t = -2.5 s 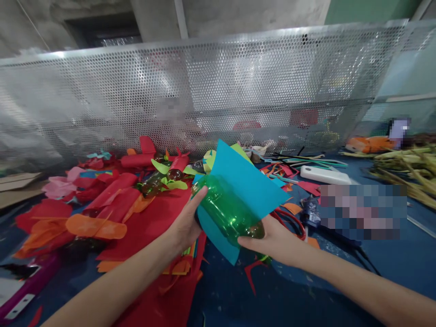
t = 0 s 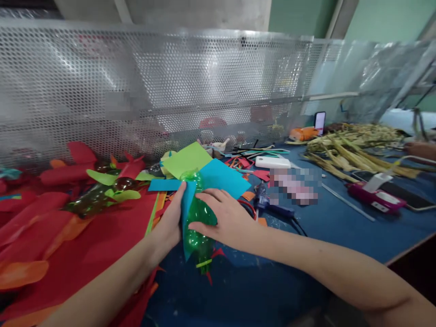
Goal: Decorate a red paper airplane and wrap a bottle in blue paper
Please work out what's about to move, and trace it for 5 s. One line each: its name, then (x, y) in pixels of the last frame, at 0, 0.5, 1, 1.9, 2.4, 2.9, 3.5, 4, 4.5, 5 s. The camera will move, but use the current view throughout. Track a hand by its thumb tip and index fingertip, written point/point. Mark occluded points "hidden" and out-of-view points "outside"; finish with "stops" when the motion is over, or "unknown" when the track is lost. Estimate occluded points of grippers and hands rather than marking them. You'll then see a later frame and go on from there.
green plastic bottle: (198, 221) (199, 204) (196, 199) (188, 204) (190, 202) (186, 210) (183, 237) (192, 229) (197, 226) (195, 224)
large blue paper sheet: (210, 193) (207, 203) (203, 197) (203, 191) (210, 184) (209, 204) (214, 255) (211, 261) stops
left hand: (188, 183)/(203, 187) (180, 182)/(195, 183) unknown
right hand: (187, 228)/(191, 199) (195, 225)/(194, 188) (194, 223)/(194, 186) (185, 237)/(185, 196) (184, 237)/(184, 195) (199, 203)/(194, 181) (204, 204)/(198, 180) (204, 201)/(206, 202) (209, 231)/(206, 208) (208, 219)/(203, 207)

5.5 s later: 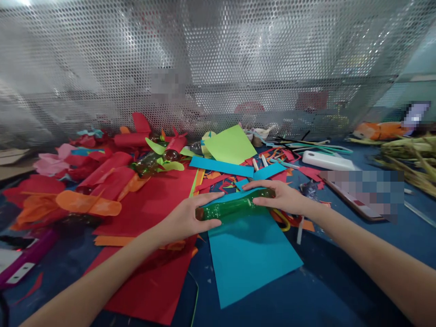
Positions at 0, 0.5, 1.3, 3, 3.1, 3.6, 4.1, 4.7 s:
green plastic bottle: (233, 206) (233, 207) (234, 207) (236, 213) (236, 214) (235, 227) stops
large blue paper sheet: (249, 245) (247, 247) (244, 244) (238, 213) (238, 214) (237, 226) (240, 222) (240, 222)
right hand: (250, 202)/(241, 193) (251, 206)/(242, 195) (280, 239)/(259, 240) (257, 213)/(252, 200) (262, 221)/(255, 208) (277, 244)/(268, 233) (274, 228)/(286, 238) (272, 222)/(285, 237)

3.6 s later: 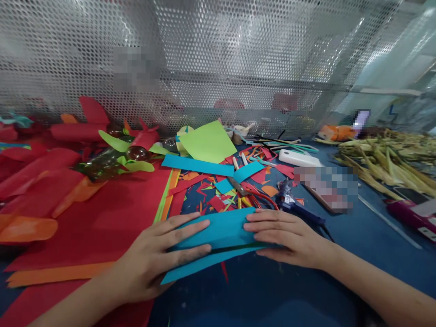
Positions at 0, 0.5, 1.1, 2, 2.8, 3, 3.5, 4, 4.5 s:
green plastic bottle: (215, 238) (214, 237) (213, 236) hidden (216, 242) (214, 240) (210, 241) (218, 249) (224, 241)
large blue paper sheet: (217, 236) (220, 232) (220, 233) (225, 237) (220, 240) (218, 239) (215, 239) (223, 247) (229, 239)
left hand: (183, 267)/(209, 250) (187, 252)/(206, 250) (195, 255)/(202, 227) (195, 260)/(195, 249) (193, 256)/(171, 265) (190, 248)/(182, 242) (191, 249)/(194, 211) (193, 276)/(203, 227) (195, 279)/(203, 218)
right hand: (260, 253)/(250, 242) (256, 237)/(268, 246) (253, 229)/(267, 245) (247, 241)/(248, 234) (252, 232)/(265, 238) (251, 226)/(268, 231) (249, 223)/(252, 214) (253, 247)/(248, 227) (254, 248)/(243, 212)

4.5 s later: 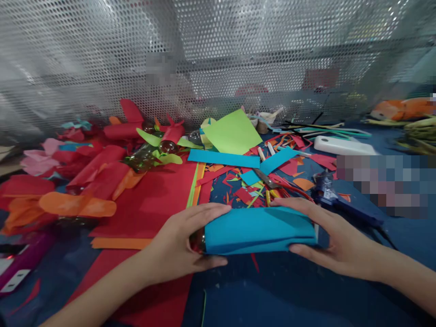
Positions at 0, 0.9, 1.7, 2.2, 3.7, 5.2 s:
green plastic bottle: (253, 232) (244, 229) (250, 227) (240, 229) (257, 202) (242, 223)
large blue paper sheet: (259, 230) (249, 228) (257, 227) (245, 229) (266, 203) (248, 224)
left hand: (226, 262)/(232, 208) (214, 243)/(221, 204) (217, 251)/(220, 201) (208, 244)/(219, 206) unknown
right hand: (287, 242)/(274, 203) (287, 259)/(275, 203) (286, 252)/(272, 199) (289, 260)/(273, 209) (297, 223)/(292, 196) (288, 246)/(275, 208)

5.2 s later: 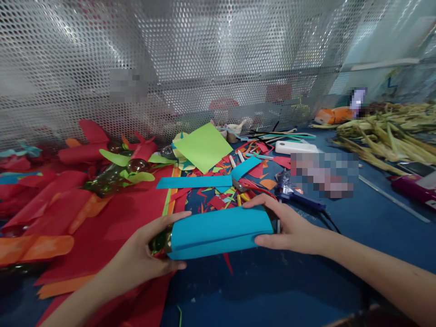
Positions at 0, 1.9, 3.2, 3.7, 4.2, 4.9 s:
green plastic bottle: (215, 233) (210, 232) (214, 237) (211, 239) (215, 243) (217, 247)
large blue paper sheet: (221, 232) (214, 230) (216, 236) (213, 238) (219, 241) (220, 245)
right hand: (253, 244)/(243, 212) (249, 249)/(240, 219) (254, 263)/(251, 232) (254, 243)/(261, 242) (255, 236)/(267, 242) (255, 234)/(266, 239)

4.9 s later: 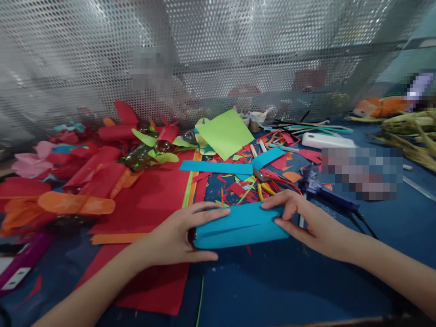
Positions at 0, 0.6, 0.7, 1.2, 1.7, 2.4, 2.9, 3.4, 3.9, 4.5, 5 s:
green plastic bottle: (236, 226) (236, 224) (233, 223) (221, 212) hidden hidden hidden hidden hidden hidden hidden
large blue paper sheet: (240, 225) (240, 223) (237, 223) (226, 210) (231, 212) (238, 214) (242, 213) (243, 213) (243, 213) (243, 213) (240, 215)
dark blue hot glue gun: (327, 195) (327, 195) (327, 195) (327, 195) (324, 182) (319, 272) (278, 278) (273, 280) (279, 277) (284, 275) (310, 246)
left hand: (217, 262)/(229, 212) (216, 245)/(229, 209) (215, 244)/(228, 208) (200, 228)/(213, 205) unknown
right hand: (276, 220)/(289, 225) (274, 234)/(280, 229) (274, 232)/(281, 231) (328, 185)/(315, 168) (325, 192)/(320, 183) (302, 290)/(294, 288) (269, 297)/(255, 289) (257, 299)/(262, 307) (273, 291)/(269, 308) (279, 296)/(268, 292) (302, 264)/(299, 263)

